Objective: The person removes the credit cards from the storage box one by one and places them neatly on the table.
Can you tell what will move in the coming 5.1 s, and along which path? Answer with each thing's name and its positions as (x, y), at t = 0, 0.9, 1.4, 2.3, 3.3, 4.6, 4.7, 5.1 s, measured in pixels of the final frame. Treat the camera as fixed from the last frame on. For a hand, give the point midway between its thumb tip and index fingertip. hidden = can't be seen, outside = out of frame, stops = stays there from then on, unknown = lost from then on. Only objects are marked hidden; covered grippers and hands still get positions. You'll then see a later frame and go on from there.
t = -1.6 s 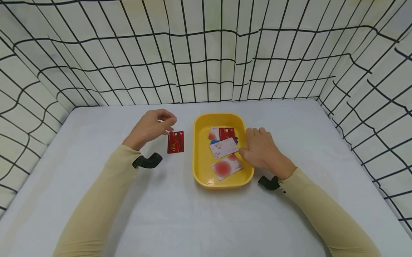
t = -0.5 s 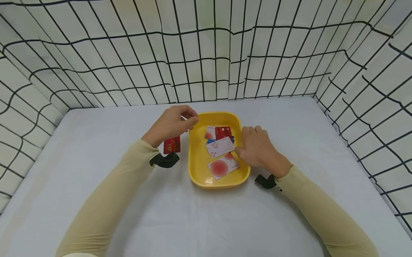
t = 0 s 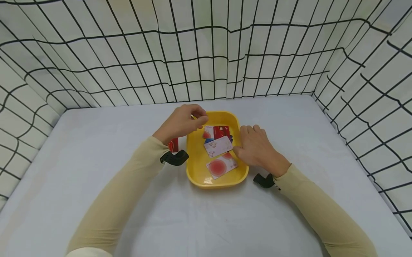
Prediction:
left hand: (200, 120) (213, 127) (215, 131) (215, 134) (217, 143) stops

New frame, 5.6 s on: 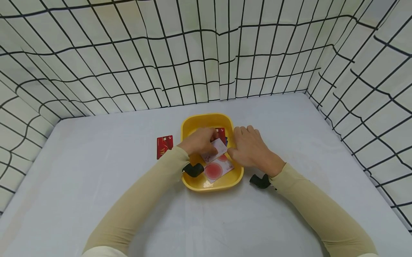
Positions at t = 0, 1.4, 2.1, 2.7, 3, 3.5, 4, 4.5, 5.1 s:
pale pink floral card: (216, 150) (210, 154) (210, 153) (208, 150) (206, 148) (202, 144) (194, 140) (185, 139) (172, 139)
left hand: (210, 146) (203, 144) (202, 143) (199, 140) (197, 139) (192, 134) (183, 130) (172, 129) (159, 129)

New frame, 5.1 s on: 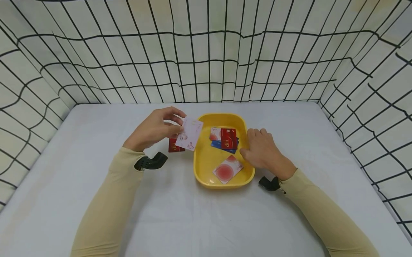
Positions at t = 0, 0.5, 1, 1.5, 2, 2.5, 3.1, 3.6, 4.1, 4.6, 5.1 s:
pale pink floral card: (189, 133) (183, 134) (181, 136) (176, 135) (169, 136) (163, 136) (159, 137) (159, 138) stops
left hand: (177, 123) (172, 124) (170, 127) (165, 127) (157, 128) (151, 129) (148, 131) stops

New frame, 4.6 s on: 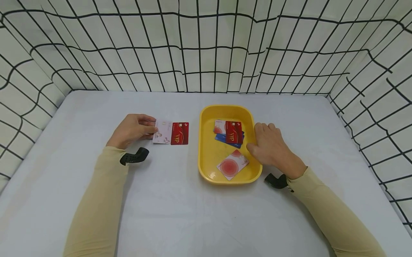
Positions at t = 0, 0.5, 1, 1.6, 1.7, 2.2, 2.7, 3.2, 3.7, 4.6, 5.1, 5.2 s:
left hand: (151, 126) (150, 126) (149, 120) (162, 115) (164, 115) (180, 117) (198, 125) (215, 139) (226, 149) (231, 158) (229, 161) (229, 161)

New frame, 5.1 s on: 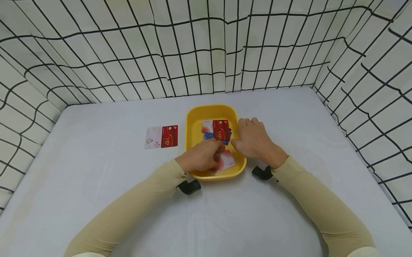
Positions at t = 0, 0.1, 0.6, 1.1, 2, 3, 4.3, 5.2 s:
white card with red circle: (222, 162) (223, 162) (222, 162) (222, 163) (218, 164) (215, 161) (200, 149) (176, 135)
left hand: (216, 158) (216, 159) (218, 160) (216, 156) (212, 156) (208, 154) (187, 142) (163, 130)

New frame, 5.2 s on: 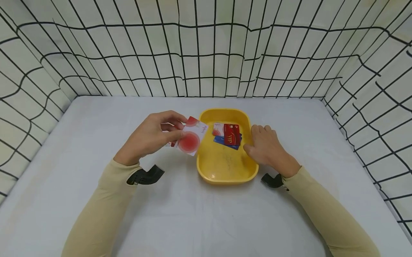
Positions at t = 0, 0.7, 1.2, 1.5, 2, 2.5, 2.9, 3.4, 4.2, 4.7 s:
white card with red circle: (192, 136) (172, 124) (158, 120) (153, 121) (146, 128) (144, 132) (145, 134) stops
left hand: (180, 129) (158, 117) (145, 115) (140, 117) (134, 123) (133, 127) (134, 130) (135, 130) (133, 128) (133, 124)

